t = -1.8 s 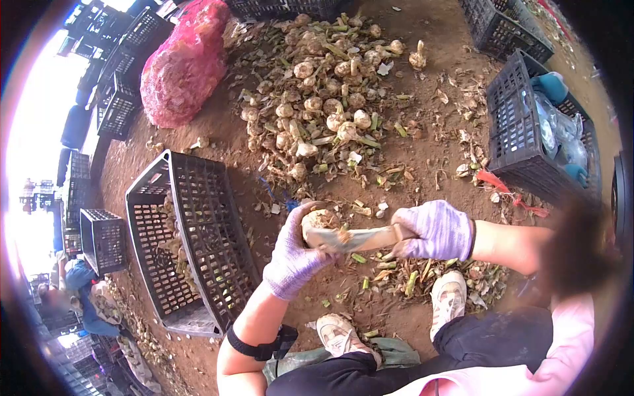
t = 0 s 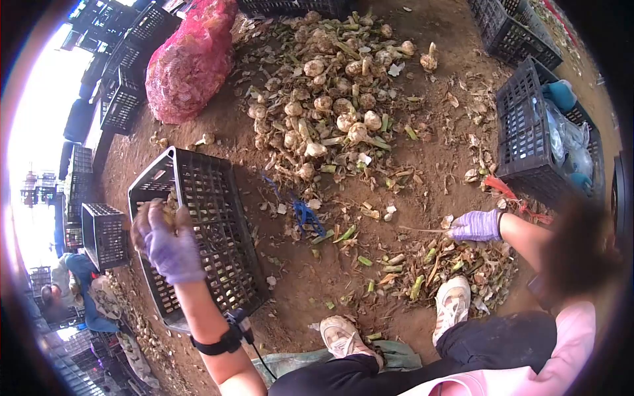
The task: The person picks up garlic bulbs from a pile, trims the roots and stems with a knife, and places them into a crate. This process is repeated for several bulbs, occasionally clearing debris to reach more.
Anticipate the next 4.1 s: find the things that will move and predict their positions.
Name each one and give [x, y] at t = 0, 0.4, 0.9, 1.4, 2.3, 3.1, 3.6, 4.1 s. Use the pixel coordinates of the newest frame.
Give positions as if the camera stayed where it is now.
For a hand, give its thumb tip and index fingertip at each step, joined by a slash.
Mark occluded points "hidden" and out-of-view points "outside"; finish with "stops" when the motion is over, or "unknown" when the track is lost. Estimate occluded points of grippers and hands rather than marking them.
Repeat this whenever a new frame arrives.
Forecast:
knife with wooden handle: [426, 231] [405, 233] [371, 228] [345, 266] [392, 217] [394, 220] [408, 185] [429, 180]
garlic bulb: [306, 171] [305, 166] [318, 210] [347, 245] [364, 213] [329, 194] hidden hidden
left hand: [187, 211]/[168, 202] [304, 187]/[304, 160] [340, 231]/[323, 194] [368, 260]/[345, 220] [377, 235]/[373, 218] [335, 218]/[333, 202] [320, 163]/[310, 146] [364, 152]/[351, 137]
right hand: [448, 236]/[457, 241] [428, 242]/[438, 239] [407, 242]/[418, 222] [389, 271]/[402, 242] [405, 223]/[412, 236] [413, 229]/[420, 228] [426, 203]/[426, 210] [445, 200]/[448, 206]

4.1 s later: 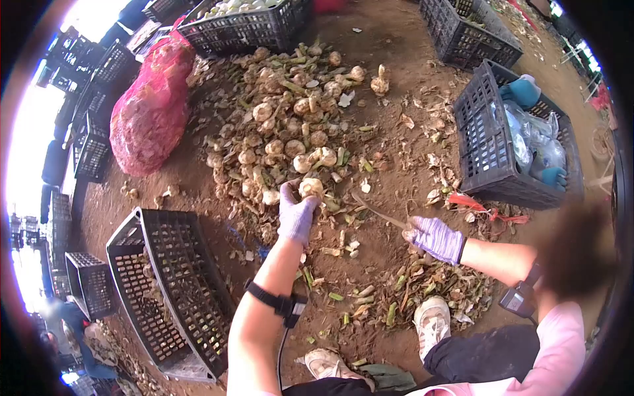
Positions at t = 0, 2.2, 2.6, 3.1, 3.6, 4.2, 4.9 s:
knife with wooden handle: [384, 216] [386, 245] [383, 238] [380, 239] [307, 309] [313, 321] [356, 238]
garlic bulb: [302, 163] [302, 163] [302, 163] [307, 218] [282, 288] [302, 304] [303, 306]
left hand: [316, 196]/[303, 182] [172, 276]/[167, 277] [291, 163]/[283, 168] [311, 226]/[306, 207] [308, 321]/[279, 270] [328, 331]/[299, 289] [324, 323]/[301, 286]
right hand: [402, 234]/[407, 238] [409, 256]/[417, 266] [402, 249]/[409, 255] [401, 253]/[410, 259] [347, 320]/[358, 292] [355, 322]/[363, 297] [382, 257]/[392, 247]

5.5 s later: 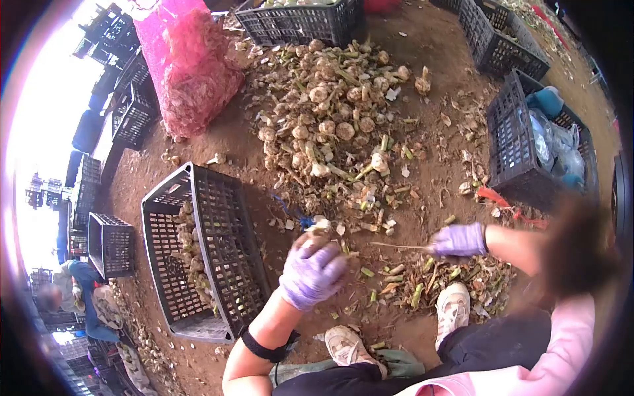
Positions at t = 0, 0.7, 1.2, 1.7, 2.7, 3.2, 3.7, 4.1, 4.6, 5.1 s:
knife with wooden handle: [401, 247] hidden hidden [344, 252] [346, 279] [375, 221] [385, 210] [372, 209] [388, 218] [392, 225]
garlic bulb: [379, 161] [376, 157] [315, 227] [300, 242] [337, 261] [338, 262] [356, 226] [356, 223] [329, 220] hidden
left hand: [351, 268]/[349, 261] [378, 169]/[377, 158] [318, 241]/[312, 210] [316, 265]/[302, 226] [360, 288]/[340, 249] [348, 269]/[344, 243] [356, 236]/[363, 220] [354, 237]/[362, 221] [333, 237]/[338, 220] [220, 218]/[204, 205]
right hand: [424, 249]/[435, 261] [451, 230]/[454, 239] [419, 223]/[426, 231] [376, 269]/[393, 243] [382, 277]/[386, 253] [401, 234]/[411, 237] [399, 216]/[408, 227] [386, 212]/[399, 225] [407, 225]/[412, 225] [410, 235]/[419, 234]

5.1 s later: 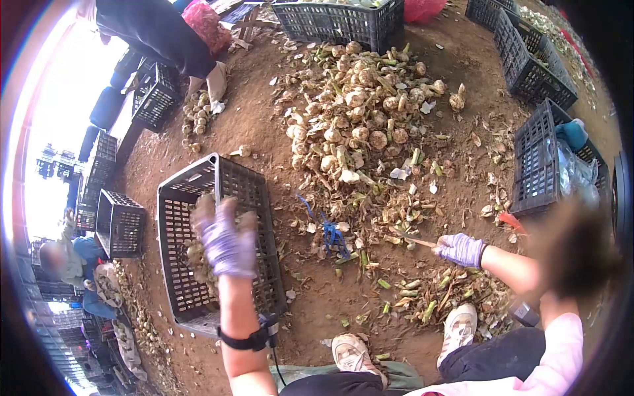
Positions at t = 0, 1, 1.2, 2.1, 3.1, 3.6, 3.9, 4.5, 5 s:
knife with wooden handle: [416, 241] [415, 261] [414, 258] [419, 250] [419, 257] stops
garlic bulb: [349, 175] [357, 181] [354, 187] [333, 203] [274, 160] [220, 143] stops
left hand: [247, 218]/[231, 202] [360, 190]/[353, 172] [356, 195]/[350, 174] [349, 216]/[334, 192] [291, 153]/[284, 153] [345, 161]/[321, 142] [360, 178]/[355, 157] [304, 145]/[286, 136] [270, 148]/[264, 151]
right hand: [433, 253]/[440, 252] [433, 269]/[440, 269] [433, 266]/[441, 268] [439, 263]/[445, 262] [436, 266]/[442, 267] stops

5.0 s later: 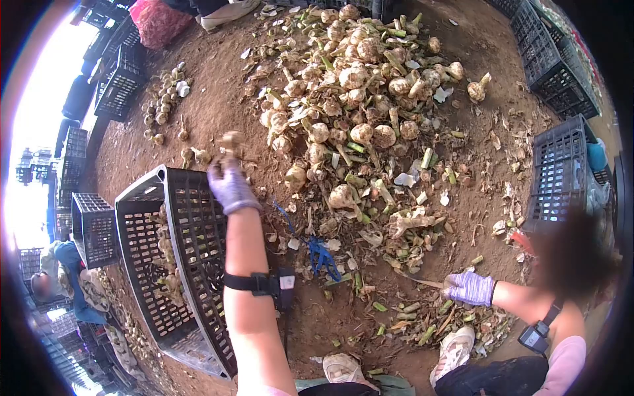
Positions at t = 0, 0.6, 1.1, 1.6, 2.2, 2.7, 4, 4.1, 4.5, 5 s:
knife with wooden handle: [426, 282] [425, 281] [425, 284] [417, 298] [374, 371] [474, 236] [427, 307] [424, 302] [429, 276] [427, 273]
garlic bulb: [295, 177] [295, 177] [296, 182] [369, 309] outside outside [391, 344] [385, 329] [294, 240] hidden
left hand: [235, 150]/[228, 152] [358, 193]/[342, 150] [293, 189]/[287, 168] [376, 298]/[356, 246] [412, 356]/[399, 321] [412, 369]/[397, 335] [374, 329]/[396, 322] [371, 321]/[394, 313] [294, 221]/[290, 207] [163, 240]/[146, 226]
right hand: [442, 294]/[448, 294] [444, 292]/[448, 293] [445, 297]/[452, 297] [449, 324]/[462, 303] [418, 378]/[437, 351] [466, 277]/[475, 267] [459, 327]/[461, 322] [453, 322]/[455, 316] [447, 292]/[451, 293] [448, 289]/[450, 291]

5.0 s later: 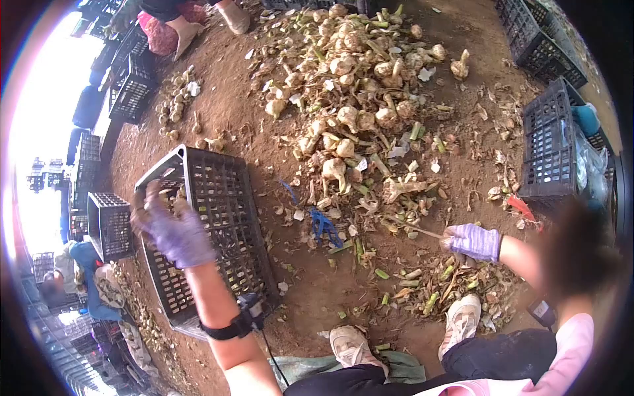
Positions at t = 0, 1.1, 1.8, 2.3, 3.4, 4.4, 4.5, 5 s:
knife with wooden handle: [420, 231] [384, 287] [451, 208] [394, 270] [424, 254] [380, 310] [385, 308] [433, 243]
garlic bulb: [334, 169] [371, 253] [380, 288] [376, 288] hidden hidden hidden hidden
garlic bulb: [306, 146] [306, 146] [306, 146] [306, 146] [308, 144] [388, 286] [390, 290] [398, 309]
left hand: [182, 196]/[169, 183] [394, 298]/[377, 230] [406, 315]/[387, 263] [402, 323]/[406, 318] [333, 171]/[321, 152] [401, 307]/[392, 263] [403, 310]/[394, 268] [414, 323]/[413, 303]
right hand: [442, 245]/[446, 249] [429, 306]/[442, 276] [468, 240]/[476, 233] [443, 295]/[442, 286] [449, 268]/[453, 274] [427, 317]/[445, 286] [429, 316]/[444, 286] [461, 269]/[465, 265]

